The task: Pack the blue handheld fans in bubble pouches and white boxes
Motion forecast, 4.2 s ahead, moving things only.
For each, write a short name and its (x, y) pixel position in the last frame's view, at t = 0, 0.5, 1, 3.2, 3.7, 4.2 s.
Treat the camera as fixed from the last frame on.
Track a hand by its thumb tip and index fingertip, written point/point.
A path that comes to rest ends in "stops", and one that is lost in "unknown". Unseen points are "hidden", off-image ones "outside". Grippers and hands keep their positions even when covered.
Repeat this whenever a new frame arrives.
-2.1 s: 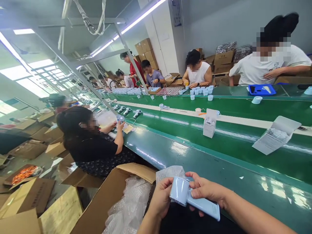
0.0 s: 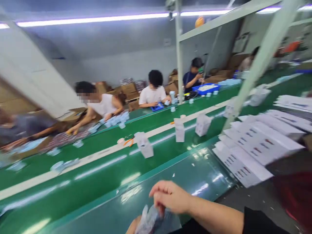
white fan box: hidden (239, 164) (181, 157) hidden hidden hidden
right hand: (157, 190)/(156, 190) (238, 165)/(234, 150) (194, 173)/(193, 149) unknown

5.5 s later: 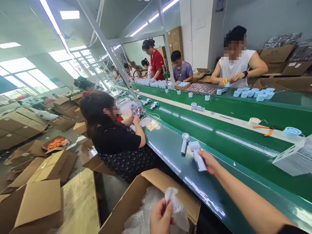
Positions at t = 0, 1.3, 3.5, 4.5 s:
blue handheld fan: (197, 155) outside outside outside
clear bubble pouch: (173, 205) outside outside outside
white fan box: hidden hidden outside (292, 215)
left hand: (176, 199)/(175, 200) outside outside outside
right hand: (194, 153)/(193, 156) outside unknown

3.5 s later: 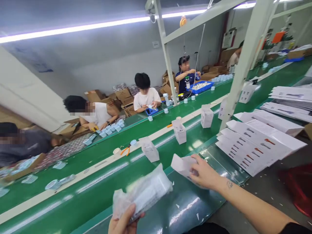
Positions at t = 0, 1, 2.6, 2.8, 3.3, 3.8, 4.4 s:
blue handheld fan: (146, 193) (170, 190) hidden hidden hidden hidden hidden
clear bubble pouch: (141, 194) (170, 189) hidden hidden hidden hidden hidden
white fan box: (186, 168) (164, 193) hidden hidden hidden (172, 144) (172, 144)
left hand: (137, 202)/(134, 195) (163, 200)/(163, 192) outside outside unknown
right hand: (193, 174)/(190, 170) (175, 212)/(170, 189) outside unknown

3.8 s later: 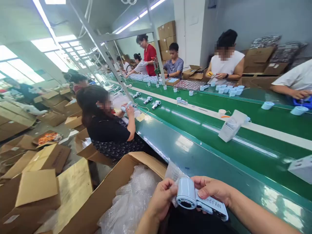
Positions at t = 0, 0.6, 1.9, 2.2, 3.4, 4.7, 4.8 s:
blue handheld fan: (200, 199) (233, 210) (238, 221) (241, 222) (235, 207) (220, 177) (220, 177)
clear bubble pouch: (174, 175) (205, 162) (206, 175) (214, 169) (205, 174) (220, 175) (220, 175)
left hand: (179, 185)/(173, 190) (199, 184)/(201, 186) (217, 208)/(228, 215) (225, 204)/(227, 199) (230, 205)/(236, 210) (149, 175)/(147, 175) (149, 175)/(148, 174)
right hand: (200, 200)/(186, 189) (236, 206)/(227, 192) (237, 207)/(229, 200) (240, 205)/(239, 200) (242, 201)/(235, 199) unknown

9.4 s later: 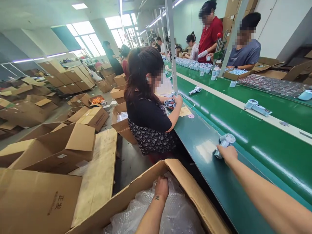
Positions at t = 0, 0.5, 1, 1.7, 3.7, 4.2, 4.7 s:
blue handheld fan: (224, 144) outside hidden hidden hidden hidden hidden
clear bubble pouch: hidden (172, 215) outside hidden hidden hidden hidden
left hand: (167, 182)/(169, 181) (163, 218)/(168, 214) outside unknown
right hand: (216, 146)/(220, 147) outside/(232, 223) unknown

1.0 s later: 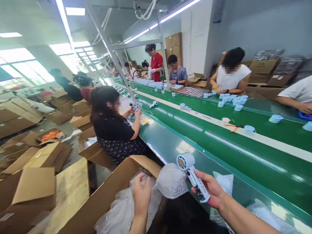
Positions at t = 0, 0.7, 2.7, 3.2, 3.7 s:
blue handheld fan: (193, 175) (265, 225) hidden hidden hidden
clear bubble pouch: (171, 181) (224, 196) outside outside hidden
left hand: (153, 174)/(154, 175) (228, 193)/(226, 195) unknown
right hand: (193, 172)/(189, 173) (271, 222)/(243, 203) outside unknown

